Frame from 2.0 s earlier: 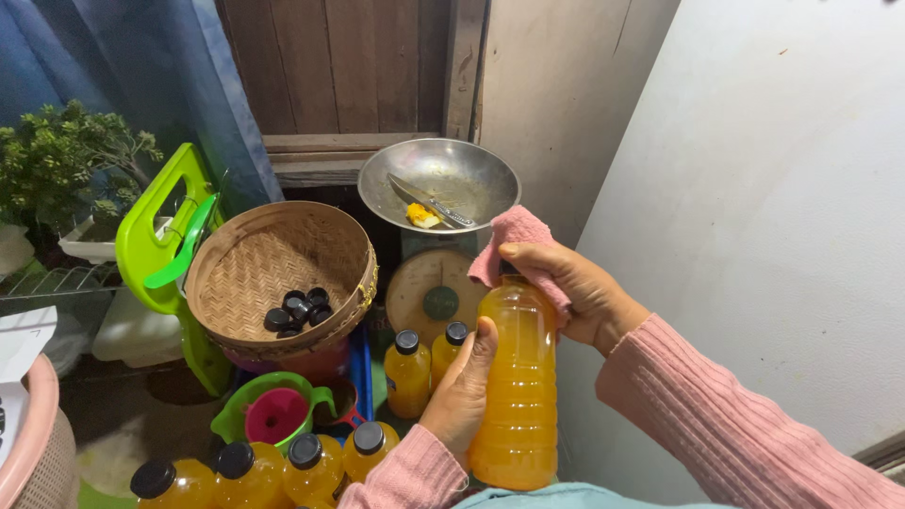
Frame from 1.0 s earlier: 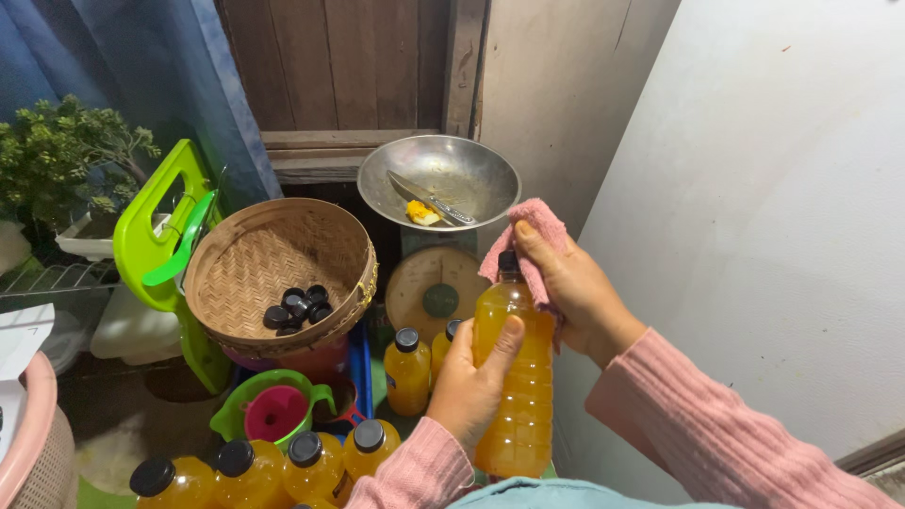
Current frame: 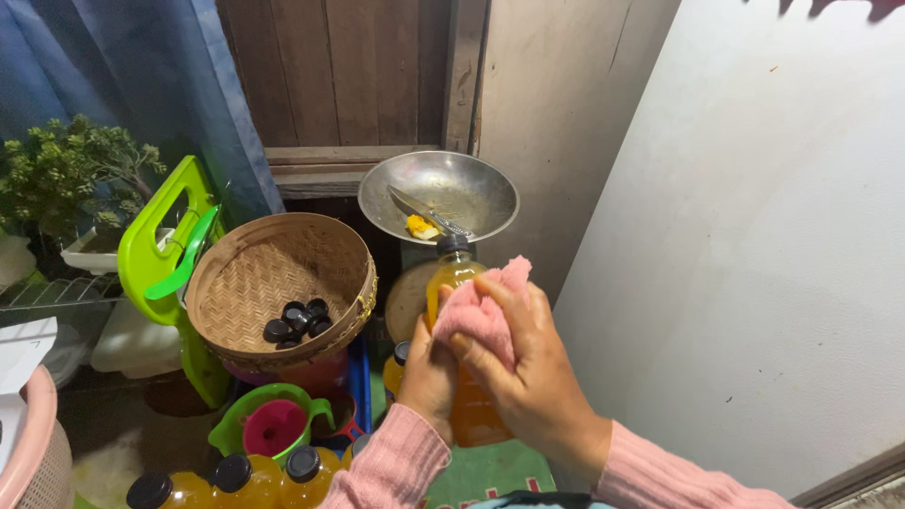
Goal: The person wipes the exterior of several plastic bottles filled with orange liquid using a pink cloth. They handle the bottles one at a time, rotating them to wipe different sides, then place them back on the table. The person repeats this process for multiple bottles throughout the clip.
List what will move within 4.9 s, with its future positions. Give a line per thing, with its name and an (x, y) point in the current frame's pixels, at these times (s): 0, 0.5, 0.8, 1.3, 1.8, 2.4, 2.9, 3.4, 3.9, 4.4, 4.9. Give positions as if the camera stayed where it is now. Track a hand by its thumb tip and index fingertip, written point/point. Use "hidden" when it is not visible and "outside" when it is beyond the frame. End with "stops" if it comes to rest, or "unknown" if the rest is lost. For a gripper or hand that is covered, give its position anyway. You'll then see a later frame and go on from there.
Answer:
large plastic bottle of orange liquid: (468, 346) (495, 364) (481, 352) (491, 365) (473, 344) (487, 365) (479, 360) (483, 365) (476, 356) (469, 353) (471, 350)
pink cloth: (478, 311) (519, 284) (519, 316) (484, 272) (512, 308) (492, 273) (515, 318) (481, 290) (511, 312) (521, 353) (517, 347)
left hand: (449, 290)/(475, 282) (460, 303)/(493, 311) (446, 293)/(480, 289) (448, 297)/(482, 291) (436, 287)/(471, 284) (449, 306)/(471, 295) (443, 301)/(483, 296) (444, 307)/(473, 304) (442, 305)/(466, 303) (436, 304)/(463, 306) (478, 307)/(461, 324)
right hand: (457, 343)/(477, 281) (515, 247)/(483, 256) (508, 304)/(487, 291) (466, 291)/(478, 248) (500, 303)/(481, 285) (479, 276)/(471, 259) (505, 310)/(479, 303) (465, 306)/(479, 264) (513, 292)/(470, 308) (489, 362)/(479, 344) (486, 388)/(512, 309)

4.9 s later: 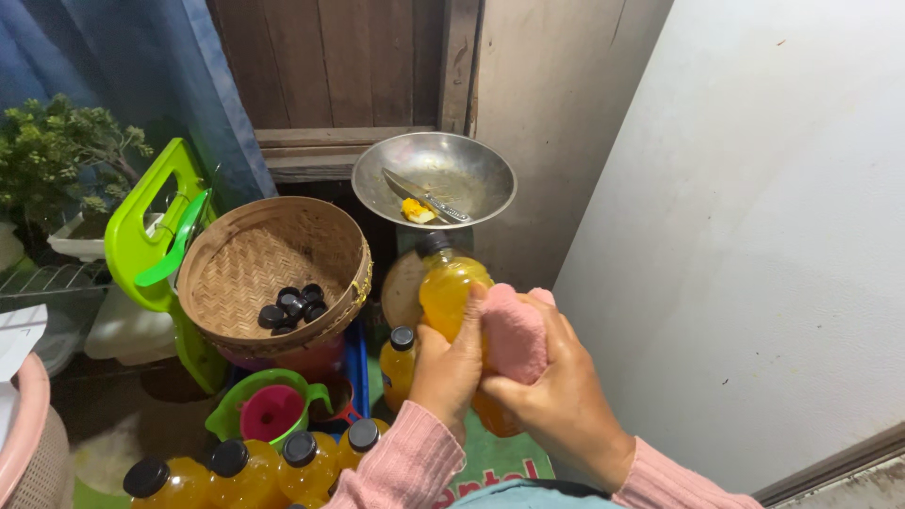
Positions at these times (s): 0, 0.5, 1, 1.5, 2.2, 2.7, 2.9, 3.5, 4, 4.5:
large plastic bottle of orange liquid: (468, 334) (484, 360) (450, 341) (491, 368) (507, 365) (501, 360) (486, 352) (431, 295) (428, 294) (439, 286)
pink cloth: (515, 331) (482, 265) (487, 321) (496, 245) (523, 239) (522, 231) (504, 241) (445, 361) (464, 359) (474, 355)
left hand: (475, 290)/(458, 307) (438, 293)/(482, 293) (415, 285)/(468, 294) (451, 298)/(508, 322) (537, 327)/(504, 314) (486, 295)/(500, 290) (460, 282)/(485, 279) (395, 260)/(457, 286) (394, 245)/(439, 267) (404, 238)/(444, 252)
right hand: (484, 373)/(510, 293) (463, 281)/(460, 254) (475, 343)/(475, 291) (478, 252)/(462, 236) (507, 251)/(500, 229) (507, 213)/(491, 209) (495, 258)/(486, 217) (442, 449)/(421, 360) (458, 436)/(442, 395) (462, 424)/(449, 376)

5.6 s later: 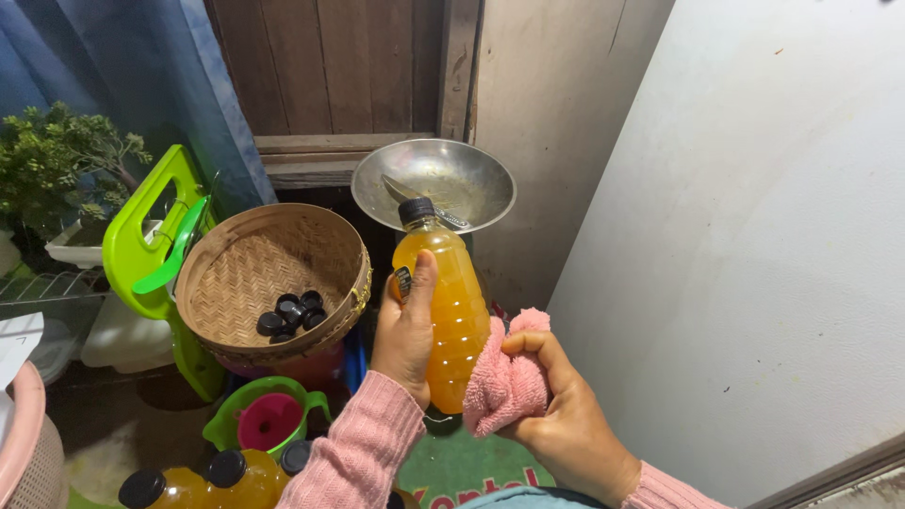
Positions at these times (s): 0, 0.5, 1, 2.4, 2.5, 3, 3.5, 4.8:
large plastic bottle of orange liquid: (444, 311) (495, 343) (487, 335) (510, 339) (519, 348) (547, 365) (531, 358) (528, 364)
pink cloth: (506, 376) (562, 346) (585, 307) (488, 262) (483, 275) (504, 293) (487, 283) (487, 288)
left hand: (421, 259)/(440, 262) (521, 312)/(480, 279) (513, 309)/(475, 270) (525, 315)/(505, 281) (538, 331)/(511, 279) (574, 353)/(555, 308) (570, 353)/(525, 299) (564, 351)/(538, 310)
right hand: (489, 422)/(500, 353) (556, 365)/(557, 313) (599, 310)/(574, 270) (537, 243)/(497, 275) (551, 229)/(494, 264) (571, 233)/(518, 263) (549, 252)/(558, 253) (551, 260)/(557, 261)

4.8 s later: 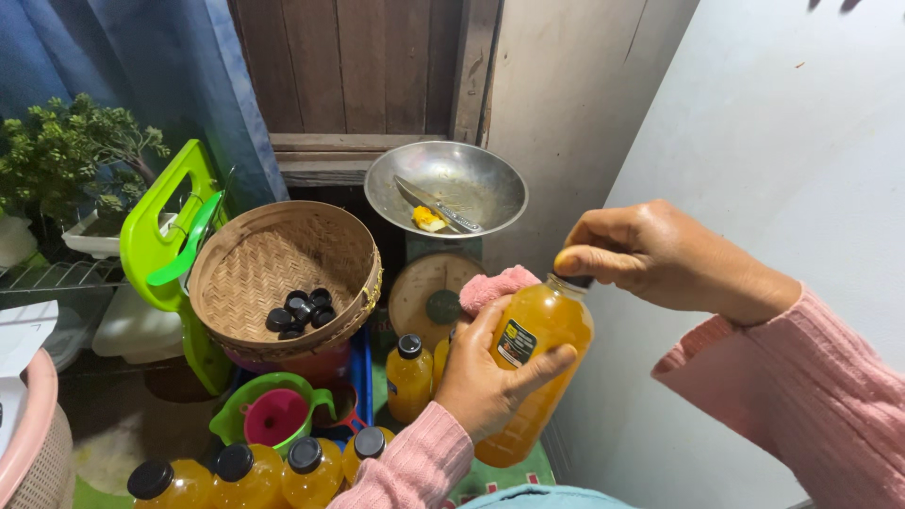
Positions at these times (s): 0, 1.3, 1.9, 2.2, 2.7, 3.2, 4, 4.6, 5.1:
large plastic bottle of orange liquid: (534, 365) (535, 360) (500, 331) (508, 342) (568, 371) (567, 317) (534, 319) (466, 292) (491, 298)
pink cloth: (496, 288) (496, 286) (547, 301) (554, 298) (633, 295) (623, 275) (600, 294) (522, 328) (516, 418)
left hand: (571, 353)/(545, 312) (556, 347)/(545, 304) (525, 301)/(499, 272) (524, 315)/(506, 286) (573, 355)/(555, 318) (607, 395)/(531, 293) (573, 365)/(504, 260) (510, 322)/(459, 252) (535, 344)/(477, 255)
right hand: (561, 262)/(565, 263) (534, 273)/(495, 286) (575, 281)/(552, 254) (560, 257)/(531, 253) (612, 291)/(572, 233) (587, 248)/(596, 212) (610, 233)/(558, 231) (525, 275)/(472, 285) (511, 343)/(476, 354)

